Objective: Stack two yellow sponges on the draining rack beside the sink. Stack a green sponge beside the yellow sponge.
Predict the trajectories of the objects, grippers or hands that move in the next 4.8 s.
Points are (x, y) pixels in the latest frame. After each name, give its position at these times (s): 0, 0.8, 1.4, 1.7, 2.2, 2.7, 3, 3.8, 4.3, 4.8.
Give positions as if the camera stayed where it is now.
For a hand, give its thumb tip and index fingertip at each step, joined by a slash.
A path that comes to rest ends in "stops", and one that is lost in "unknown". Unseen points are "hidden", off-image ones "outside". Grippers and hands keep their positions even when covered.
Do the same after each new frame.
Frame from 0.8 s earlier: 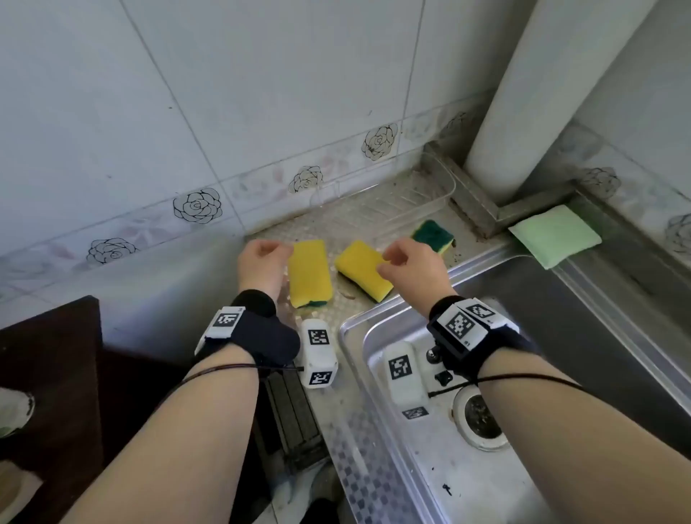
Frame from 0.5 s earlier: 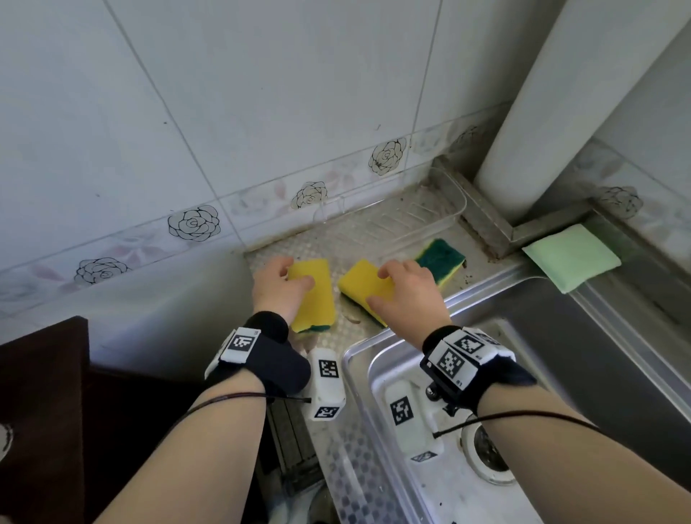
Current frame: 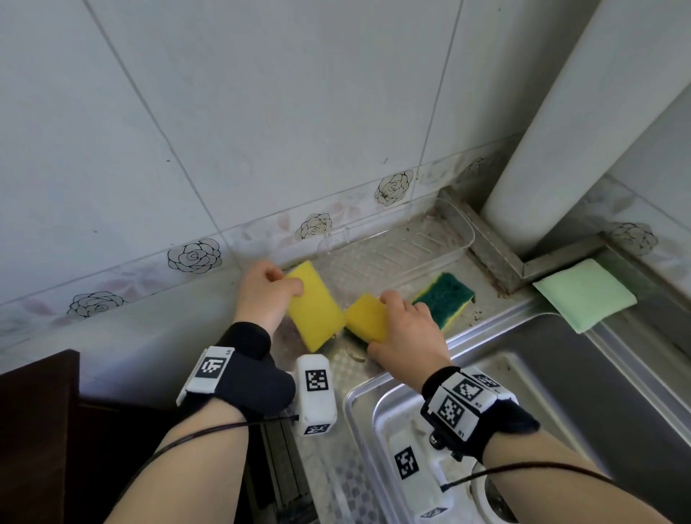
yellow sponge with green backing: (314, 306) (335, 258) (329, 267) (337, 266) (326, 262) stops
yellow sponge with green backing: (367, 319) (414, 264) (334, 242) (345, 243) (331, 240) (331, 240) (331, 240) (331, 240) hidden hidden
dark green and yellow sponge: (444, 299) (444, 299) (444, 299) (444, 299) (444, 299) (465, 297) (472, 290) (373, 241) (365, 242) (362, 246)
pale green sponge pad: (585, 294) (585, 294) (585, 294) (585, 294) (585, 294) (585, 294) (585, 294) (593, 291) (605, 232) (398, 211)
left hand: (303, 288)/(283, 280) (336, 243)/(311, 231) (321, 235)/(315, 235) (333, 235)/(309, 234) (403, 217)/(391, 216) (470, 312)/(451, 270) (481, 296)/(464, 255) (374, 248)/(366, 217) (361, 244)/(354, 209) (359, 252)/(343, 215)
right hand: (372, 341)/(380, 299) (411, 287)/(429, 238) (353, 267)/(337, 229) (370, 266)/(350, 227) (457, 273)/(432, 237) (578, 304)/(573, 284) (592, 305)/(593, 287) (558, 295)/(589, 313) (570, 256)/(605, 253) (400, 243)/(418, 223)

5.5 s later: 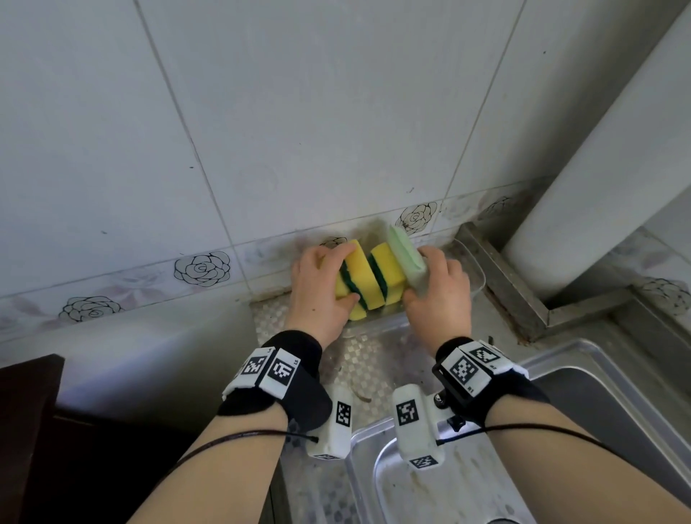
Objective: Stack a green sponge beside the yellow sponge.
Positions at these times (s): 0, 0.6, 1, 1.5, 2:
yellow sponge with green backing: (345, 294) (338, 283) stops
left hand: (355, 294)/(352, 243) (355, 281)/(346, 241) (358, 285)/(331, 230) (354, 295)/(325, 233) (358, 283)/(322, 232)
right hand: (411, 291)/(419, 251) (404, 283)/(412, 244) (406, 289)/(417, 250) (409, 295)/(421, 250) (424, 302)/(437, 246)

